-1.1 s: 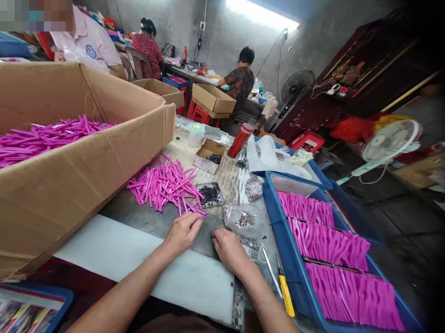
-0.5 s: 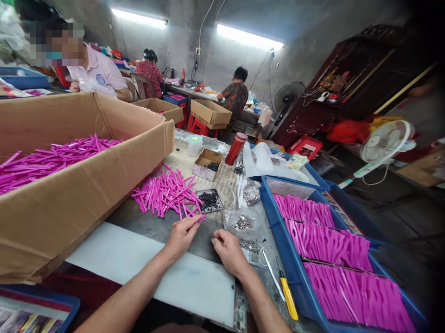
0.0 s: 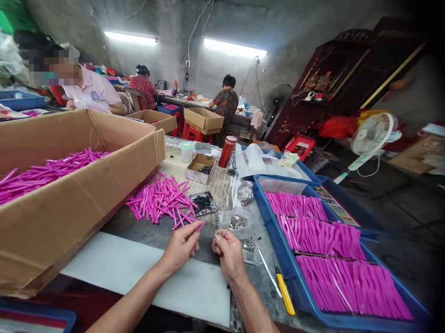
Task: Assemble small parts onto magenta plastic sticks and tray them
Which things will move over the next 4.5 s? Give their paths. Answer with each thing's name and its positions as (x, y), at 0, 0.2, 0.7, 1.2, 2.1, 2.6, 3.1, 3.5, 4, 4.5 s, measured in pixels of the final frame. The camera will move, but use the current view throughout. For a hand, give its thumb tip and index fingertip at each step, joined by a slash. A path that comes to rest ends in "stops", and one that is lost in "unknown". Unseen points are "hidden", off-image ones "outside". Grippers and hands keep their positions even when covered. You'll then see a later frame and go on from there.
magenta plastic stick: (200, 228) (204, 232) (215, 238) (217, 239) stops
left hand: (200, 233)/(204, 222) (205, 238)/(208, 226) (213, 245)/(221, 234) (215, 246)/(224, 236) stops
right hand: (216, 235)/(216, 236) (217, 235)/(218, 236) (223, 235)/(221, 239) (224, 236)/(219, 241) (221, 239)/(221, 237) (223, 238)/(220, 244) (221, 240)/(220, 239) (223, 239)/(220, 244) (224, 239)/(222, 240) (226, 238)/(220, 244)

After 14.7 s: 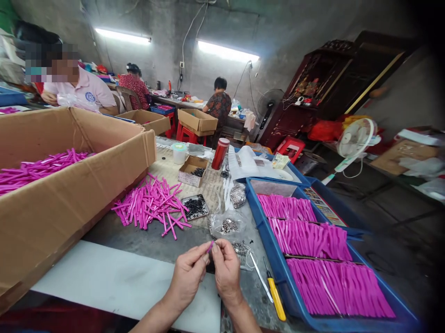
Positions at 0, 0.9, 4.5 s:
left hand: (210, 257)/(215, 245) (210, 256)/(217, 245) (158, 228)/(165, 231)
right hand: (215, 246)/(213, 251) (217, 246)/(214, 254) (192, 264)/(193, 269)

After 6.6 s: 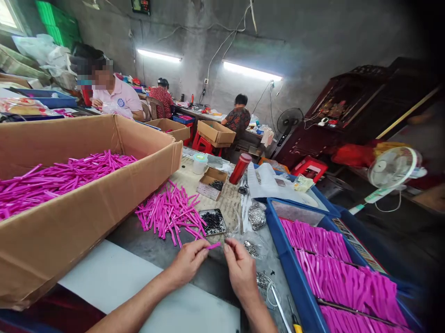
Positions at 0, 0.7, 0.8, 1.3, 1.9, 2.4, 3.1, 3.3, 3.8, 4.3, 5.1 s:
magenta plastic stick: (212, 247) (202, 232) (201, 232) (201, 232) (199, 229) (195, 230) (199, 235) (200, 235) (200, 235) (203, 235) (198, 231)
small black part: hidden hidden hidden hidden hidden hidden (206, 232) (206, 233) (206, 235) (207, 238) (209, 242)
left hand: (207, 251)/(211, 256) (200, 236)/(205, 234) (199, 236)/(205, 235) (198, 235)/(203, 236) (197, 233)/(202, 237) (200, 233)/(202, 233) (202, 239)/(202, 243) (202, 240)/(203, 245) (204, 241)/(206, 242) (205, 241)/(207, 244) (201, 234)/(205, 231)
right hand: (226, 246)/(222, 242) (216, 229)/(212, 232) (215, 229)/(212, 232) (215, 226)/(214, 229) (215, 224)/(215, 228) (212, 226)/(212, 231) (207, 233)/(207, 236) (204, 236)/(207, 238) (208, 240)/(205, 235) (211, 242)/(210, 240) (211, 245)/(212, 247)

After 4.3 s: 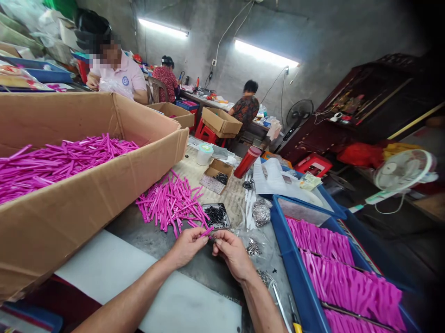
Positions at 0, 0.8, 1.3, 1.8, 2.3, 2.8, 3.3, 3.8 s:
magenta plastic stick: (207, 232) (202, 228) (199, 235) (206, 249) (214, 251) (216, 246) stops
small black part: (212, 236) (214, 239) (210, 244) (219, 247) (219, 245) (218, 239) stops
left hand: (210, 239)/(212, 242) (206, 231)/(210, 228) (207, 235)/(201, 235) (211, 256)/(217, 252) (212, 259)/(217, 258) (213, 251)/(216, 253) stops
right hand: (216, 240)/(215, 238) (216, 243)/(216, 244) (212, 249)/(212, 248) (221, 250)/(222, 250) (223, 249)/(223, 247) (224, 245)/(224, 243) stops

